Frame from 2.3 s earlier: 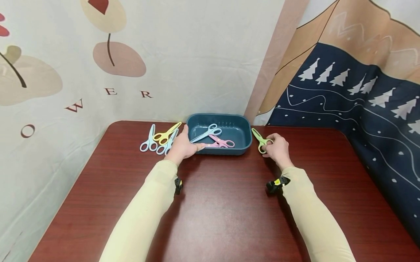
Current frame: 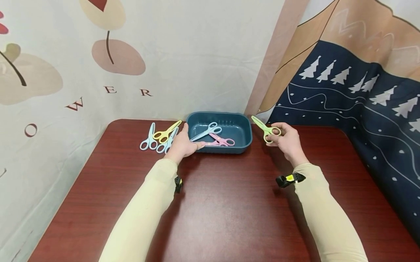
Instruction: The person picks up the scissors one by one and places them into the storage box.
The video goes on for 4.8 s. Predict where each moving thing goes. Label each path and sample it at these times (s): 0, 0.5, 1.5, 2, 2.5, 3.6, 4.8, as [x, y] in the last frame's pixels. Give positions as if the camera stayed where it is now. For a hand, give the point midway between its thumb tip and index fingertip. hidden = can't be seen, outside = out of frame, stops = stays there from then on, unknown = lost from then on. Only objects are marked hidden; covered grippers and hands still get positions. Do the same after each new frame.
green scissors: [266, 130] [263, 128] [254, 127] [249, 126] [244, 125] [236, 127] [227, 130]
right hand: [263, 132] [261, 130] [252, 128] [247, 127] [244, 126] [236, 125] [226, 127]

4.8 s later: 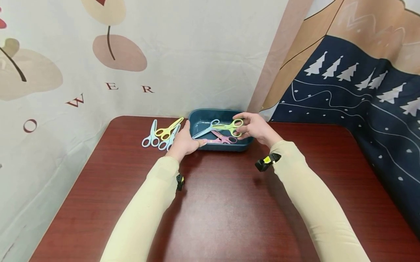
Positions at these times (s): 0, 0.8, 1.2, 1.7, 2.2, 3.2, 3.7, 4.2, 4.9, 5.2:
right hand: [229, 124] [224, 127] [224, 128] [226, 127] [229, 126] [250, 125] [245, 132] [243, 133] stops

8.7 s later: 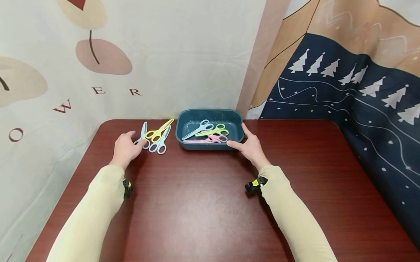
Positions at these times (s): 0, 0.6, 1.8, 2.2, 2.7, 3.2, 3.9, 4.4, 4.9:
light blue scissors: [142, 137] [142, 138] [141, 136] [141, 136] [142, 135] [142, 136] [146, 132] [151, 127] [159, 123]
left hand: [132, 135] [134, 139] [133, 144] [134, 144] [135, 143] [133, 141] [136, 135] [141, 129] [148, 124]

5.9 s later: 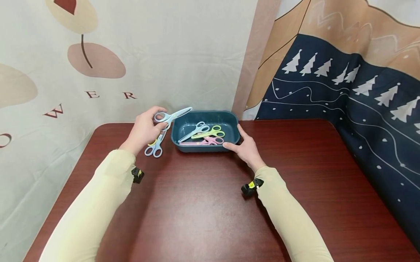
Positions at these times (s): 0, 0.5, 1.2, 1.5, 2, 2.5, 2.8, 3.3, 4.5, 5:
light blue scissors: [171, 118] [179, 115] [188, 115] [192, 116] [197, 117] [201, 121] [202, 124] [203, 126] [214, 134] [214, 134]
left hand: [160, 118] [168, 114] [177, 113] [181, 114] [187, 115] [190, 118] [190, 120] [191, 123] [182, 119] [172, 117]

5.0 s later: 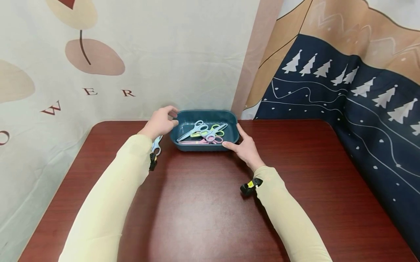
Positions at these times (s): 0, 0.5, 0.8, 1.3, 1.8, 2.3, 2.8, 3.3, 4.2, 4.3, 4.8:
left hand: [172, 116] [163, 117] [159, 120] [151, 124] [146, 128] [141, 131] [141, 134] [140, 135] stops

